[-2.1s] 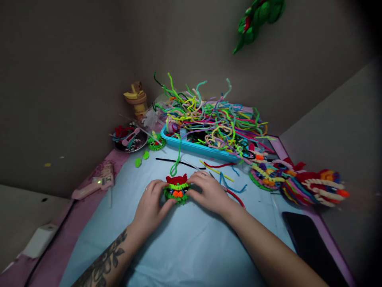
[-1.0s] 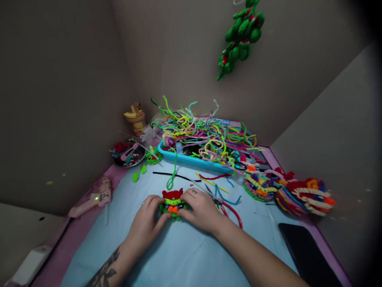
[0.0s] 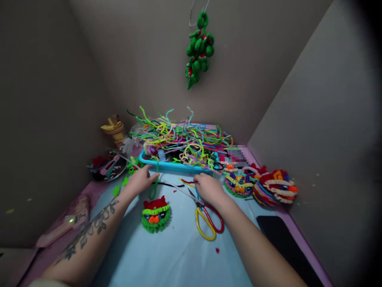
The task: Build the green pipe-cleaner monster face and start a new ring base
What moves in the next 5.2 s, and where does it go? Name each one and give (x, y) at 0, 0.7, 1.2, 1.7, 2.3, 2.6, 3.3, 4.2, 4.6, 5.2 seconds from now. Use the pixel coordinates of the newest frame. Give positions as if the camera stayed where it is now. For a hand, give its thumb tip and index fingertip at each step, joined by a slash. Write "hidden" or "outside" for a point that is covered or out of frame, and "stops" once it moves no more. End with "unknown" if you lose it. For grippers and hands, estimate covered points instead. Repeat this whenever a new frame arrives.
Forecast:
looped green pipe cleaner: (154, 187) (155, 153) hidden hidden hidden hidden hidden hidden hidden hidden
red pipe cleaner: hidden hidden hidden hidden hidden hidden hidden (152, 148) (150, 144) (113, 124)
left hand: (158, 173)/(153, 169) (154, 156)/(155, 154) (148, 148)/(150, 147) (159, 143)/(159, 145) (164, 146)/(163, 146) unknown
right hand: (198, 183)/(195, 183) (193, 188)/(192, 186) (195, 188)/(194, 191) stops

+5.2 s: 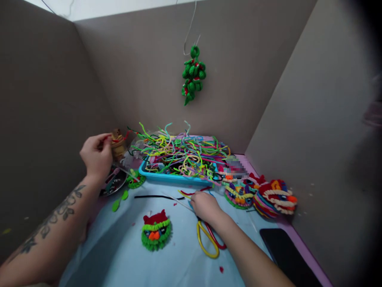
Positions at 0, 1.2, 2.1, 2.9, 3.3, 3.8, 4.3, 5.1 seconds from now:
red pipe cleaner: (116, 140) (180, 190) (185, 215) (183, 203) (187, 199) stops
crimped dark red pipe cleaner: (193, 193) (198, 199) (203, 220) (186, 197) (188, 199) (188, 195) (188, 194) (188, 198)
left hand: (109, 138)/(111, 136) (180, 185)/(178, 187) (187, 201)/(183, 197) (185, 201)/(187, 207) (181, 203)/(186, 202) (187, 196)/(187, 199) (192, 197)/(189, 208) (189, 197)/(192, 198)
right hand: (193, 201)/(193, 204) (188, 197)/(188, 199) (186, 196)/(184, 201) (188, 199)/(181, 195) (188, 200)/(181, 199) (189, 194)/(189, 198) (189, 192)/(189, 194) (188, 195)/(187, 198)

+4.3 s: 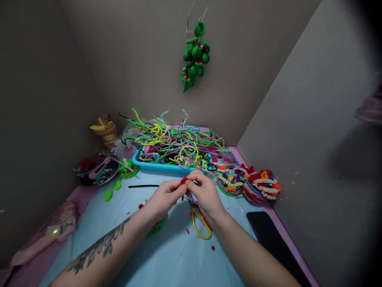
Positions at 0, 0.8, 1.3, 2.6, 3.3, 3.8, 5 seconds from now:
red pipe cleaner: (184, 184) (184, 186) (186, 187) (185, 193) (183, 169) (168, 175) (182, 187)
crimped dark red pipe cleaner: (185, 183) (185, 186) (187, 186) (186, 193) (186, 173) (171, 181) (182, 187)
left hand: (189, 185)/(185, 196) (187, 185)/(189, 186) (189, 188)/(187, 193) (184, 194)/(181, 199) (183, 190)/(184, 193) (179, 181)/(183, 180) (177, 192)/(182, 190)
right hand: (186, 181)/(186, 183) (185, 183)/(184, 186) (187, 183)/(186, 185) (191, 193)/(181, 193) (197, 177)/(191, 178) (182, 186)/(182, 193) (185, 184)/(183, 187)

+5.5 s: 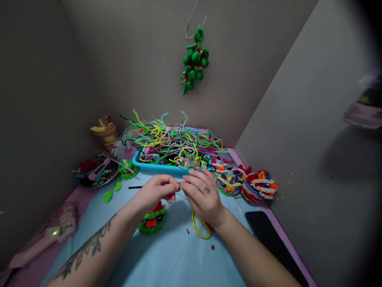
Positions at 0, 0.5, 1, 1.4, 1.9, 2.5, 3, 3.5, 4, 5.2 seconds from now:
left hand: (181, 186)/(177, 192) (174, 186)/(177, 190) (180, 189)/(180, 193) (182, 190)/(183, 197) (179, 187)/(179, 191) (181, 183)/(185, 187) (187, 194)/(184, 198) (176, 187)/(176, 192) (182, 190)/(184, 191) (177, 192)/(183, 186)
right hand: (190, 190)/(179, 187) (186, 186)/(181, 184) (184, 187)/(181, 189) (190, 189)/(183, 192) (183, 185)/(183, 187) (188, 183)/(189, 188) (187, 188)/(188, 193) (180, 189)/(181, 188) (185, 183)/(186, 188) (182, 184)/(182, 186)

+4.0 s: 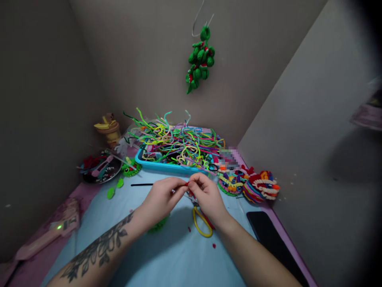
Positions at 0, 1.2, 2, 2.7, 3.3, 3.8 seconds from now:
left hand: (185, 188)/(187, 189) (180, 190)/(185, 184) (187, 188)/(185, 194) (181, 188)/(178, 196) (188, 190)/(187, 198) (181, 187)/(177, 195)

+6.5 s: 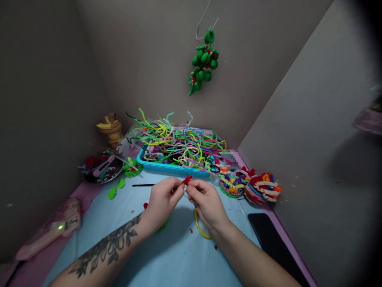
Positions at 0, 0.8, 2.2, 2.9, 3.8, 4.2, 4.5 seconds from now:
red pipe cleaner: (186, 181) (187, 200) (189, 189) (191, 182) (193, 183) (189, 181) (192, 189)
crimped dark red pipe cleaner: (186, 181) (187, 200) (189, 189) (191, 182) (193, 183) (189, 181) (192, 189)
left hand: (182, 186)/(182, 192) (187, 198)/(195, 193) (191, 192)/(188, 199) (189, 185)/(188, 192) (189, 192)/(192, 185) (185, 186)/(188, 185) (191, 192)/(187, 201)
right hand: (187, 187)/(187, 188) (187, 202)/(186, 203) (190, 188)/(192, 190) (191, 183)/(193, 186) (191, 182)/(195, 189) (190, 183)/(189, 185) (190, 189)/(191, 184)

